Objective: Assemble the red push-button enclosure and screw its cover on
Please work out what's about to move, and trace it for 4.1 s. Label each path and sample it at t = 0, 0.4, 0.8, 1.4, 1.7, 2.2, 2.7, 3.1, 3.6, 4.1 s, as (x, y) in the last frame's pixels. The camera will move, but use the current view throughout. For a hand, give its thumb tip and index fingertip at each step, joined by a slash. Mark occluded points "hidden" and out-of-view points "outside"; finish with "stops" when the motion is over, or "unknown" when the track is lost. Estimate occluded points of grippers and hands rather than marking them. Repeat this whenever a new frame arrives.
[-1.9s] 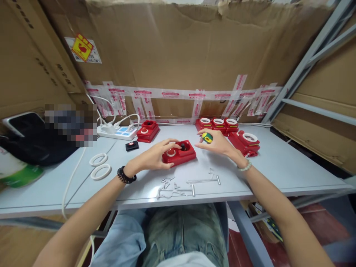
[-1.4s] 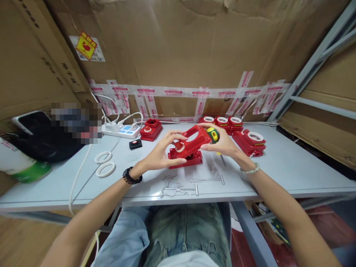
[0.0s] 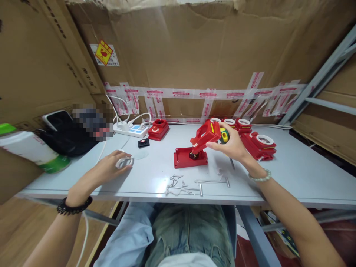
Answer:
green and yellow screwdriver: (224, 136) (222, 141) (221, 143) (220, 144) (220, 144) (220, 144) (221, 144) (221, 144) (220, 144) (223, 144)
red enclosure cover: (206, 136) (203, 140) (204, 142) (204, 142) (205, 143) (205, 143) (204, 142) (205, 141) (203, 142) (206, 147)
white plastic ring: (125, 162) (191, 134) (196, 139) (197, 139) (196, 140) (196, 139) (195, 140) (196, 138) (194, 139) (198, 142)
left hand: (133, 165)/(132, 158) (191, 144)/(194, 125) (198, 149)/(200, 129) (199, 151)/(200, 130) (196, 153)/(201, 132) (195, 150)/(199, 131) (195, 153)/(202, 131) (196, 155)/(202, 128) (196, 149)/(198, 126) (196, 153)/(200, 131)
right hand: (206, 145)/(211, 127) (202, 154)/(208, 128) (201, 158)/(207, 130) (200, 159)/(206, 130) (200, 159)/(206, 130) (199, 159)/(206, 129) (199, 158)/(207, 129) (199, 157)/(207, 129) (199, 158)/(207, 128) (203, 158)/(208, 132)

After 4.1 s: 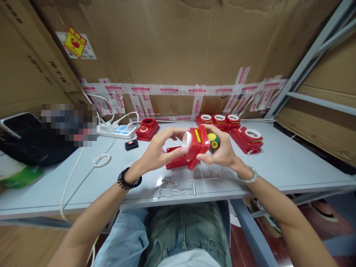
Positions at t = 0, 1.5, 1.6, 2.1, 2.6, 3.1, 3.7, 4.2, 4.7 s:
green and yellow screwdriver: (214, 142) (212, 144) (212, 143) (212, 142) (211, 144) (212, 145) (222, 158) (214, 149) (213, 147)
red enclosure cover: (197, 145) (195, 143) (196, 143) (196, 142) (194, 144) (196, 146) (209, 160) (196, 156) (192, 140)
white plastic ring: (187, 142) (186, 141) (186, 141) (186, 140) (186, 143) (186, 144) (197, 157) (188, 147) (187, 135)
left hand: (186, 152)/(190, 129) (186, 148)/(188, 130) (187, 151)/(191, 135) (187, 152)/(190, 129) (186, 148)/(188, 132) (188, 157)/(190, 135) (189, 160)/(204, 151) (189, 159)/(196, 135) (192, 156)/(188, 124)
right hand: (194, 158)/(198, 129) (192, 158)/(197, 128) (192, 157)/(197, 128) (192, 156)/(198, 126) (192, 159)/(196, 128) (193, 159)/(196, 130) (204, 144)/(207, 153) (197, 150)/(201, 148) (196, 148)/(196, 123)

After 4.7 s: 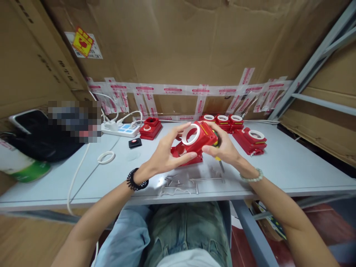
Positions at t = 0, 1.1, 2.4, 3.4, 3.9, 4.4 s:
green and yellow screwdriver: (217, 147) (220, 134) (229, 128) stops
red enclosure cover: (196, 139) (196, 133) (204, 122) (202, 125) stops
white plastic ring: (191, 134) (201, 129) (212, 118) (209, 121) stops
black square button plate: (135, 142) (135, 139) (191, 147) stops
left hand: (195, 155)/(193, 123) (141, 142)/(138, 138) (194, 151)/(192, 146) (194, 152)/(193, 145) (144, 152)/(139, 147) (148, 150)/(145, 143)
right hand: (200, 148)/(200, 123) (201, 142)/(206, 124) (208, 131)/(216, 117) stops

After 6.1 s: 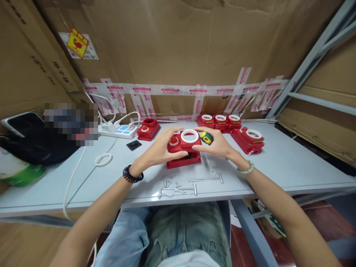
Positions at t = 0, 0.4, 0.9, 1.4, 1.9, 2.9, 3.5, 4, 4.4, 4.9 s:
green and yellow screwdriver: (207, 138) (203, 138) (200, 146) (201, 145) (201, 146) (201, 150) (203, 141) (202, 144) (203, 144) (222, 130)
red enclosure cover: (184, 142) (183, 147) (183, 149) (183, 149) (183, 150) stops
white plastic ring: (190, 136) (186, 140) (186, 142) (186, 143) (186, 144) (186, 144) (186, 144) (186, 146) (187, 146) (180, 146)
left hand: (186, 152)/(184, 129) (187, 156)/(187, 135) (187, 157)/(186, 137) (187, 159)/(187, 139) (186, 159)/(188, 139) (186, 159)/(189, 139) (187, 161)/(187, 140) stops
right hand: (193, 147)/(192, 130) (193, 144)/(189, 139) (194, 153)/(187, 146) (197, 152)/(187, 146) (198, 152)/(187, 146) (196, 155)/(188, 147) (195, 153)/(190, 139) (193, 156)/(189, 142) (194, 156)/(188, 142) (209, 114)/(210, 122)

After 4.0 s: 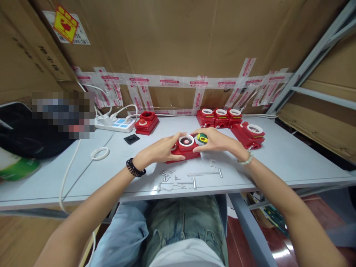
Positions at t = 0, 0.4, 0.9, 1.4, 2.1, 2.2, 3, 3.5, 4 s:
green and yellow screwdriver: (202, 139) (203, 139) (225, 123) (198, 144) (186, 148) (185, 149) (228, 114) (215, 115) (214, 115)
small silver screw: hidden hidden hidden hidden hidden (168, 174) (195, 137) stops
left hand: (187, 158)/(187, 136) (187, 157)/(186, 135) (186, 157)/(185, 135) (183, 155)/(184, 135) (180, 154)/(182, 137) (180, 154)/(183, 138) (184, 156)/(184, 135) stops
right hand: (193, 150)/(189, 136) (194, 150)/(188, 136) (212, 106)/(212, 115) (192, 131)/(199, 139) (175, 146)/(182, 150) (175, 148)/(183, 152) (223, 100)/(228, 115) (211, 105)/(217, 115) (210, 104)/(218, 116)

